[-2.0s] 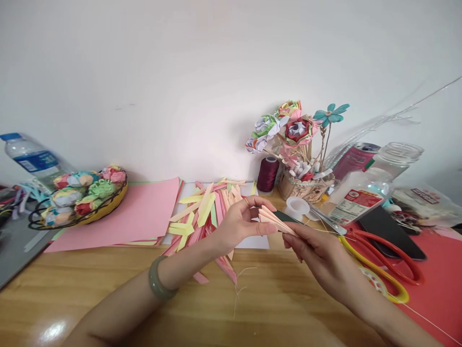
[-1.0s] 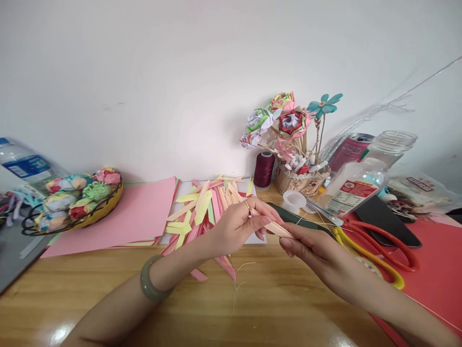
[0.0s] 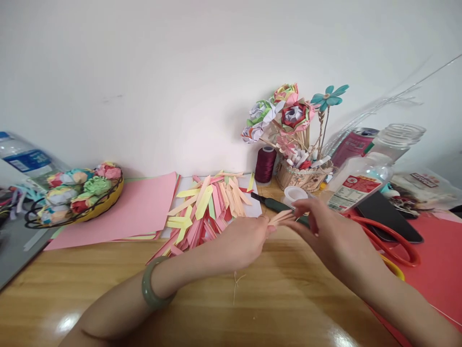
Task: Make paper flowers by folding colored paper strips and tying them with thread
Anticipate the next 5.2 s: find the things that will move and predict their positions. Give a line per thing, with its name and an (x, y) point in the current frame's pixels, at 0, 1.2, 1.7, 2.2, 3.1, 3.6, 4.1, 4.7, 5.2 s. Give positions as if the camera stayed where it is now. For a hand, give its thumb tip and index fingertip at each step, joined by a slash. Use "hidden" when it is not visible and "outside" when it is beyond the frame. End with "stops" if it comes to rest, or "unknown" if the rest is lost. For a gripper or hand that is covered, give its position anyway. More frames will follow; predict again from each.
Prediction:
bundle of folded paper strips: (277, 220) (270, 229) (270, 233) (272, 236) (283, 224) (281, 223) (278, 235) (273, 233) (272, 234)
left hand: (272, 228)/(269, 235) (276, 231)/(282, 236) (278, 235)/(283, 235) (275, 233)/(281, 237) (296, 228)/(283, 249) (288, 224)/(283, 247) (279, 243)/(267, 246) (262, 243)/(261, 246) (277, 242)/(267, 248)
right hand: (287, 223)/(289, 209) (267, 250)/(266, 205) (273, 249)/(267, 206) (268, 249)/(270, 206) (289, 222)/(269, 204) (286, 220)/(277, 224) (284, 236)/(271, 236) (281, 234)/(267, 231) (286, 240)/(277, 246)

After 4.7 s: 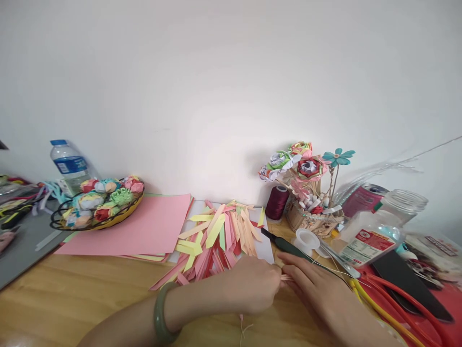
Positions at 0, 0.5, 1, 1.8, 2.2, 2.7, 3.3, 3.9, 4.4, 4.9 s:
bundle of folded paper strips: (284, 278) (283, 278) (283, 286) (300, 286) (309, 288) (310, 287) (275, 251) (276, 256) (276, 253) (264, 239)
left hand: (272, 287)/(271, 290) (289, 289)/(277, 295) (295, 282)/(283, 306) (302, 280)/(305, 313) (305, 278)/(309, 312) (309, 277)/(307, 311) (281, 236)/(284, 260) (283, 241)/(284, 276) (286, 244)/(281, 269) (270, 231)/(268, 250)
right hand: (293, 280)/(279, 274) (298, 289)/(288, 294) (301, 291)/(293, 300) (310, 294)/(296, 278) (331, 298)/(306, 269) (319, 289)/(304, 276) (283, 287)/(298, 240) (275, 300)/(283, 247) (277, 303)/(277, 250) (324, 266)/(310, 260)

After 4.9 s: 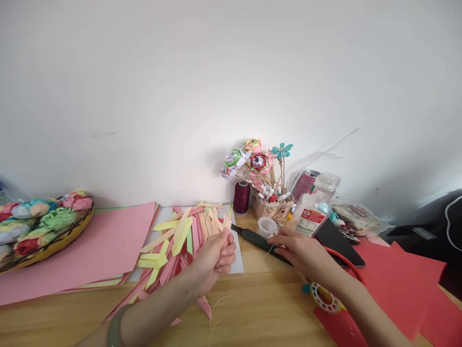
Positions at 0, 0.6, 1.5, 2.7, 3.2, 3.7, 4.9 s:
bundle of folded paper strips: (226, 233) (224, 233) (230, 226) (259, 236) (251, 240) (254, 244) (251, 241)
long piece of cream thread: (382, 331) (382, 331) (382, 331) (382, 331) (382, 331) (378, 270) (280, 232)
short piece of cream thread: hidden (276, 237) (257, 229) (313, 228) hidden hidden hidden
left hand: (230, 225)/(230, 243) (230, 223)/(230, 242) (237, 220)/(237, 233) (265, 233)/(261, 251) (256, 239)/(249, 257) (261, 243)/(253, 264) (249, 234)/(252, 261)
right hand: (279, 245)/(270, 242) (278, 239)/(280, 246) (257, 218)/(250, 214) (325, 220)/(325, 231) (366, 292)/(376, 302) (377, 266)/(392, 283) (250, 239)/(246, 244)

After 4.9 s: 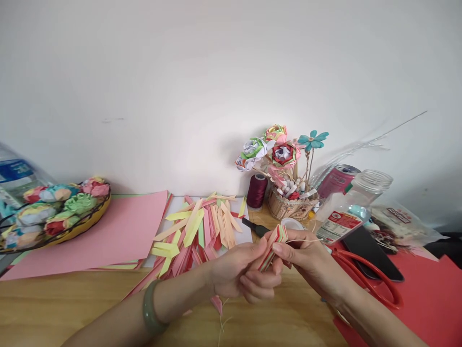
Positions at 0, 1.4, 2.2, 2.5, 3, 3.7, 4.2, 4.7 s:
bundle of folded paper strips: (271, 248) (249, 233) (258, 225) (267, 233) (268, 230) (269, 231) (269, 231) (256, 230)
long piece of cream thread: (306, 240) (271, 256) (274, 233) (289, 249) (299, 236) (296, 240) (293, 239) (289, 254)
left hand: (268, 239)/(271, 271) (251, 216)/(258, 231) (263, 226)/(259, 247) (269, 240)/(265, 252) (262, 240)/(276, 232) (262, 241)/(263, 248) (265, 232)/(261, 252) (257, 230)/(262, 242)
right hand: (269, 245)/(263, 250) (247, 256)/(265, 212) (270, 221)/(264, 218) (266, 227)/(266, 234) (277, 224)/(276, 228) (271, 227)/(271, 230) (269, 222)/(270, 233) (288, 242)/(294, 249)

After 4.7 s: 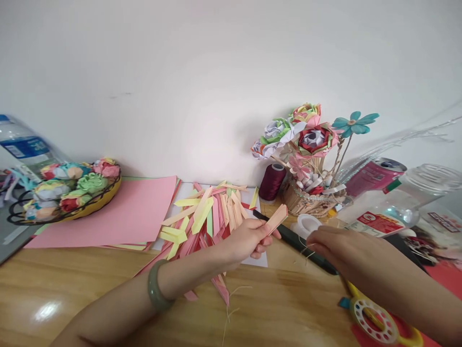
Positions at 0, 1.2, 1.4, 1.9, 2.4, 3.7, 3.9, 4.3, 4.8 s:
long piece of cream thread: (308, 254) (295, 245) (279, 231) (276, 231) (269, 220) (269, 222) (267, 220) (269, 220) (271, 224)
left hand: (273, 225)/(277, 239) (283, 227)/(279, 245) (278, 224)/(273, 240) (273, 221)/(269, 239) (275, 220)/(274, 234) (269, 219)/(267, 231) (269, 217)/(267, 226) (272, 215)/(268, 222) (271, 221)/(267, 229)
right hand: (308, 242)/(314, 249) (280, 231)/(286, 243) (280, 233)/(285, 244) (278, 241)/(286, 249) (277, 243)/(276, 243) (275, 242)/(268, 241) (275, 239)/(266, 238) (276, 229)/(270, 224) (276, 232)/(273, 235)

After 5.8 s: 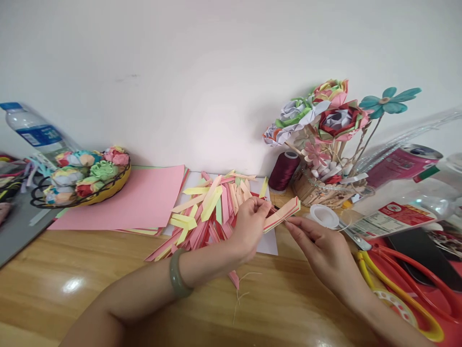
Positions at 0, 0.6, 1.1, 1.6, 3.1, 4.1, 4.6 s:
bundle of folded paper strips: (280, 215) (278, 213) (290, 220) (297, 282) (296, 293) (284, 283) (285, 280)
long piece of cream thread: (279, 214) (277, 215) (286, 218) (295, 263) (298, 280) (297, 261) (302, 264)
left hand: (270, 204)/(271, 210) (268, 201)/(270, 210) (282, 204)/(281, 214) (298, 264)/(297, 266) (299, 281)/(297, 280) (285, 268)/(292, 274) (299, 268)/(301, 270)
right hand: (288, 226)/(279, 227) (286, 230)/(277, 222) (296, 232)/(283, 229) (317, 281)/(299, 270) (307, 283)/(304, 290) (305, 271)/(291, 269) (301, 268)/(296, 279)

